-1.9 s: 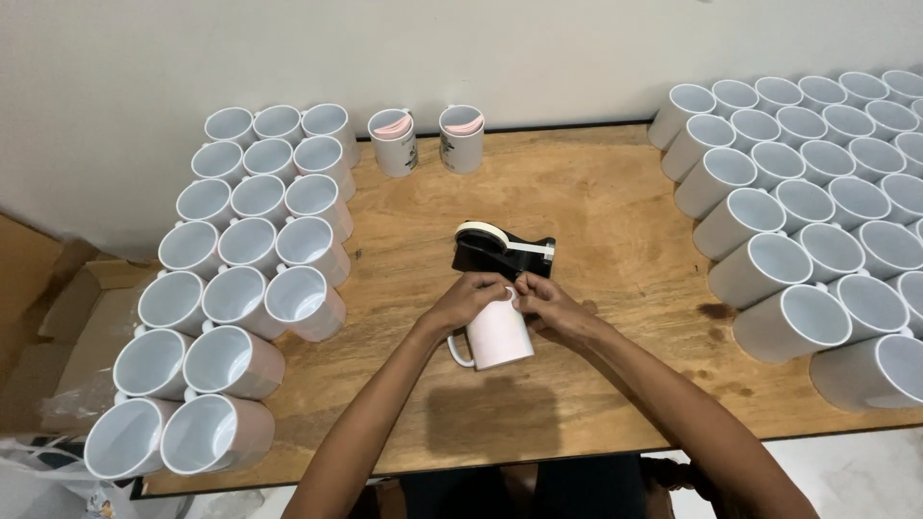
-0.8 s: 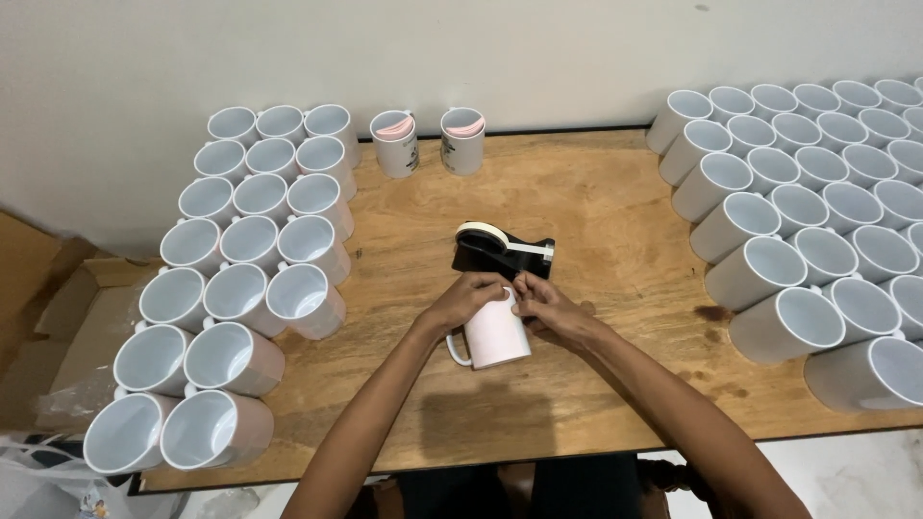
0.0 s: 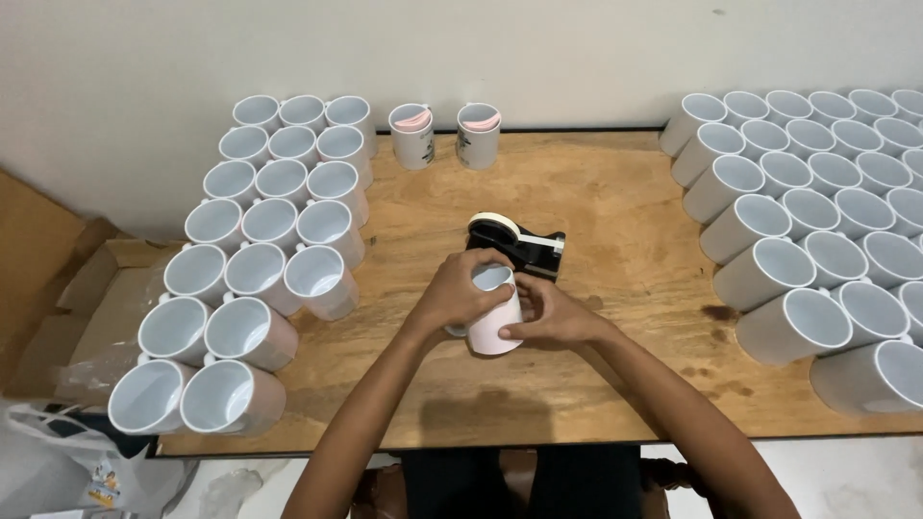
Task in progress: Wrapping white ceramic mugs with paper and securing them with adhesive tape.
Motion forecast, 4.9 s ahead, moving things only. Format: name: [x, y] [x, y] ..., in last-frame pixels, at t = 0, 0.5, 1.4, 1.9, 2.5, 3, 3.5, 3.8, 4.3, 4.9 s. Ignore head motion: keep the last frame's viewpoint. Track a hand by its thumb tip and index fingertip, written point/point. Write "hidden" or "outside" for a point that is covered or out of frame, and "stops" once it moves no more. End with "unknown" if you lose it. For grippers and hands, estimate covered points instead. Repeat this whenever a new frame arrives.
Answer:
white mug wrapped in pink paper: [493, 313] [380, 322] [311, 342] stops
left hand: [516, 293]/[514, 267] [389, 352]/[346, 280] [310, 376]/[255, 360] [312, 371]/[265, 354] [327, 370]/[265, 357] [336, 371]/[270, 358] [391, 380]/[343, 349] [483, 352]/[450, 315] [772, 340]/[789, 310] [758, 341]/[790, 333]
right hand: [493, 338]/[485, 287] [375, 374]/[387, 298] [302, 390]/[327, 323] [302, 385]/[325, 321] [298, 387]/[320, 322] [299, 391]/[320, 322] [362, 393]/[364, 319] [469, 336]/[489, 279] [757, 339]/[803, 301] [785, 355]/[833, 323]

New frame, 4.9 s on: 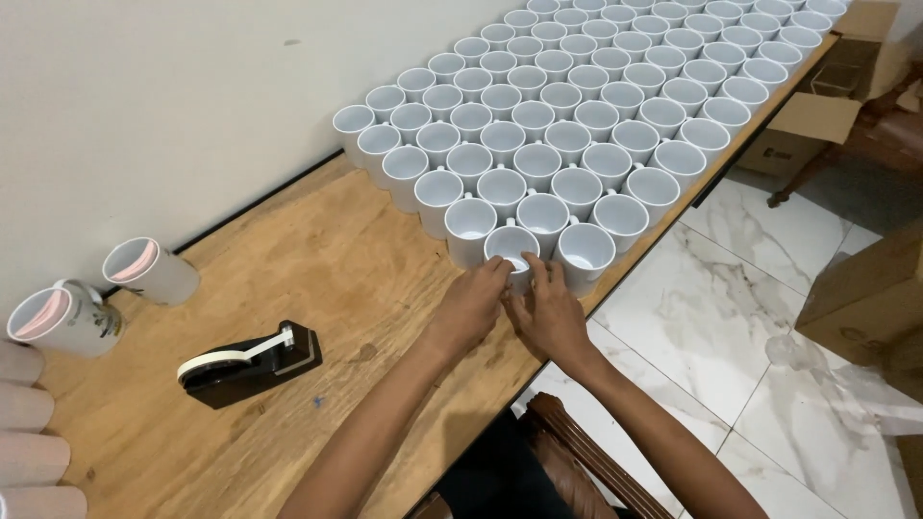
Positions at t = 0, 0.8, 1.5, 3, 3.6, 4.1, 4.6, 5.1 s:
white ceramic mug: [512, 259] [433, 330] [298, 441] [282, 440] [290, 440] [297, 441] [264, 447] [270, 461]
pink paper sheet: hidden hidden hidden hidden hidden hidden outside [228, 508]
left hand: [492, 299]/[508, 276] [396, 423]/[388, 401] outside/[193, 470] [183, 474]/[220, 445] [192, 480]/[228, 455] [190, 483]/[220, 467] [160, 493]/[193, 471] [180, 480]/[226, 460]
right hand: [512, 299]/[521, 253] [423, 406]/[452, 329] [274, 477]/[271, 434] [245, 452]/[244, 436] [136, 365]/[131, 362] [70, 301]/[58, 324] [10, 359]/[6, 356] [193, 504]/[201, 503]

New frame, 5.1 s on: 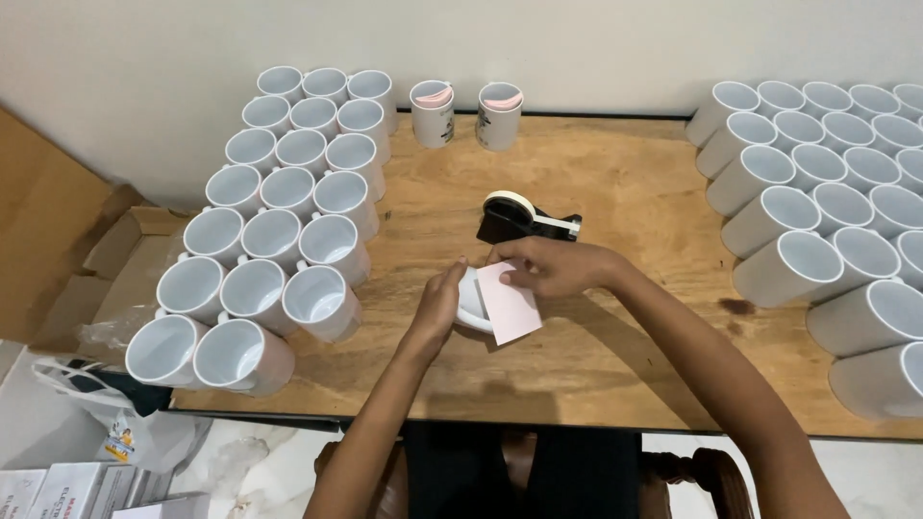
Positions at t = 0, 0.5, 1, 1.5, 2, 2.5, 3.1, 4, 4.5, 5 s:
white ceramic mug: [479, 300] [497, 306] [504, 310] [501, 300] [506, 296] [493, 288] [491, 286] [493, 287] [507, 278] [514, 280]
pink paper sheet: [508, 301] [541, 293] [540, 316] [515, 316] [499, 310] [495, 303] [491, 301] [493, 296] [508, 274] [515, 275]
left hand: [465, 259]/[480, 273] [499, 280]/[490, 287] [502, 285]/[500, 295] [503, 277]/[502, 293] [496, 287]/[500, 288] [466, 296]/[479, 263] [464, 293]/[482, 257] [465, 284]/[479, 252] [478, 288]/[459, 239] [497, 324]/[482, 250]
right hand: [497, 279]/[491, 284] [519, 277]/[514, 285] [544, 293]/[526, 288] [495, 323]/[500, 289] [494, 329]/[498, 323] [518, 321]/[526, 291] [513, 327]/[524, 286] [514, 328]/[521, 285] [531, 307]/[535, 251] [537, 304]/[538, 249]

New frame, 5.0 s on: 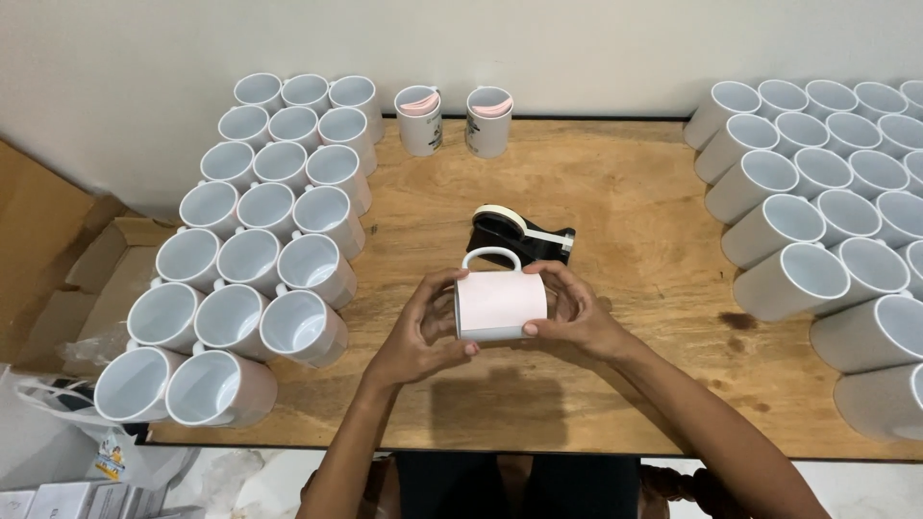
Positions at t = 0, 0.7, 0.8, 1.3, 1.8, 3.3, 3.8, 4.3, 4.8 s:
white ceramic mug: [500, 306] [498, 309] [496, 308] [493, 306] [492, 312] [516, 311] [516, 309] [516, 309] [525, 314]
pink paper sheet: [502, 300] [498, 301] [496, 301] [493, 296] [494, 302] [517, 300] stops
small piece of tape: hidden hidden hidden hidden hidden [565, 268] [533, 327] stops
left hand: [482, 357]/[466, 275] [480, 338]/[468, 277] [477, 333]/[464, 276] [475, 318]/[462, 270] [477, 319]/[464, 277] [513, 324]/[482, 286] [514, 333]/[482, 294] [519, 331]/[484, 292] [507, 325]/[488, 294]
right hand: [525, 329]/[527, 269] [517, 333]/[517, 271] [516, 332]/[515, 271] [514, 316]/[509, 267] [565, 233]/[561, 231] [571, 275]/[594, 271] [530, 321]/[555, 336] [529, 323]/[564, 341] [531, 329]/[558, 285]

